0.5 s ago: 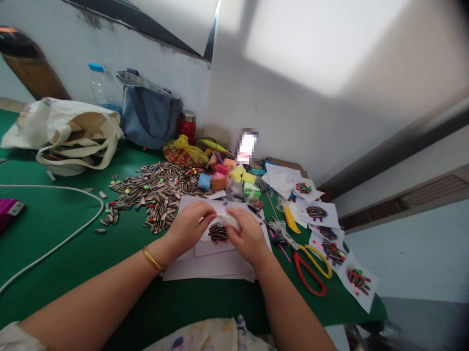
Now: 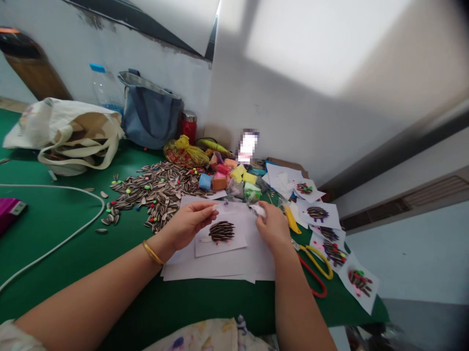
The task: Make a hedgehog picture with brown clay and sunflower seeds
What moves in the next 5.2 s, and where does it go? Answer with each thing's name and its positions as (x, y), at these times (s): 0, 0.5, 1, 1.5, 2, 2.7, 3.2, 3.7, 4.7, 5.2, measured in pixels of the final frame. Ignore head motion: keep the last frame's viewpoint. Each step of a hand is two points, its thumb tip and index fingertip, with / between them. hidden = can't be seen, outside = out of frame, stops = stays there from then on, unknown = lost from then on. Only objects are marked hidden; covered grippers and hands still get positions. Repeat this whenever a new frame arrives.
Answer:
white clay in clear plastic wrapper: (259, 210) (267, 216) stops
small piece of white clay: (215, 208) (222, 218) hidden hidden hidden hidden hidden hidden (201, 237) (235, 217)
left hand: (217, 209)/(216, 206) (223, 220)/(222, 216) (212, 204)/(231, 214) (188, 193)/(219, 198) (183, 191)/(214, 195) (179, 191)/(212, 194) (179, 193)/(212, 195) (182, 193)/(212, 196) (185, 195)/(216, 199) (196, 192)/(208, 195)
right hand: (261, 216)/(258, 203) (236, 221)/(233, 209) (228, 224)/(221, 221) (198, 249)/(190, 234) (191, 264)/(186, 239) (191, 265)/(188, 235) (192, 266)/(189, 236) (193, 260)/(193, 227) (206, 237)/(198, 222) (236, 217)/(234, 215)

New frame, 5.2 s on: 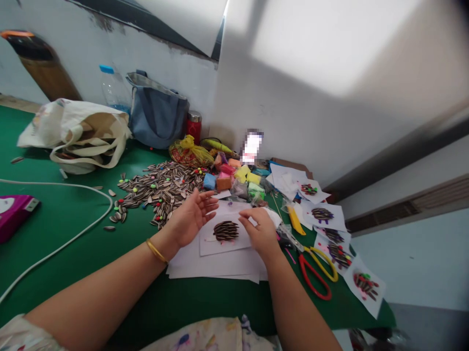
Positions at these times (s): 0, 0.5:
left hand: (202, 191)/(213, 195) (215, 227)/(217, 228)
right hand: (241, 217)/(239, 215) (229, 224)/(226, 226)

